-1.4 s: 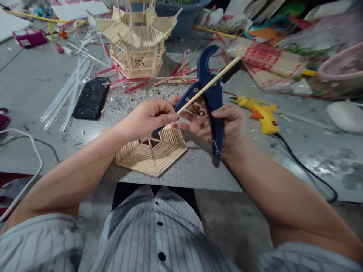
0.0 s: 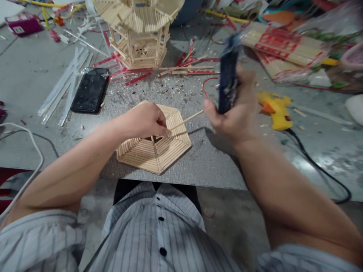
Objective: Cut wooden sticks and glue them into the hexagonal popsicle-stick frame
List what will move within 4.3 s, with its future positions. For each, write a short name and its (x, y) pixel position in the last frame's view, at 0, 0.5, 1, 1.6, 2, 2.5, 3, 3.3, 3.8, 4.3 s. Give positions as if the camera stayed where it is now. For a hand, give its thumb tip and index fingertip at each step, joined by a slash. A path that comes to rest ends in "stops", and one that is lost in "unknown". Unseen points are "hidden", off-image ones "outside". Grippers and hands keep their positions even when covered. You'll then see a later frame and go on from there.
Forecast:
long thin wooden stick: (181, 123) (177, 132) (177, 132) (175, 129) (176, 131) (176, 132) (181, 68) (188, 64) (203, 86) (211, 81)
blue ratchet cutter: (215, 86) (198, 98) (197, 98) (201, 94) (199, 96) (198, 97) (242, 65) (197, 96) (189, 105) (189, 106)
left hand: (167, 134)/(162, 137) (165, 137)/(161, 139) (162, 137)/(160, 139) (161, 134)/(159, 137) (160, 136)/(156, 140) (158, 139)/(156, 143) (161, 97)/(160, 103) (168, 94)/(163, 102) (177, 104)/(167, 115) (180, 103)/(168, 114)

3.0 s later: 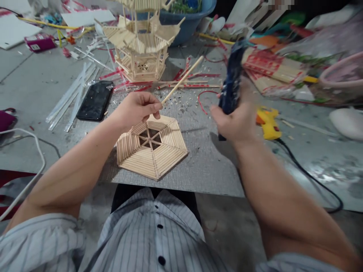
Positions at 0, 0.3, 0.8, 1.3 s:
long thin wooden stick: (178, 85) (184, 82) (197, 100) (204, 96)
blue ratchet cutter: (231, 83) (194, 108) (186, 115) (186, 117)
left hand: (161, 108)/(160, 113) (167, 106)/(163, 113) (175, 114)/(166, 124) (178, 114)/(167, 124)
right hand: (208, 111)/(216, 81) (195, 124)/(188, 100) (190, 129)/(180, 106) (189, 130)/(180, 112)

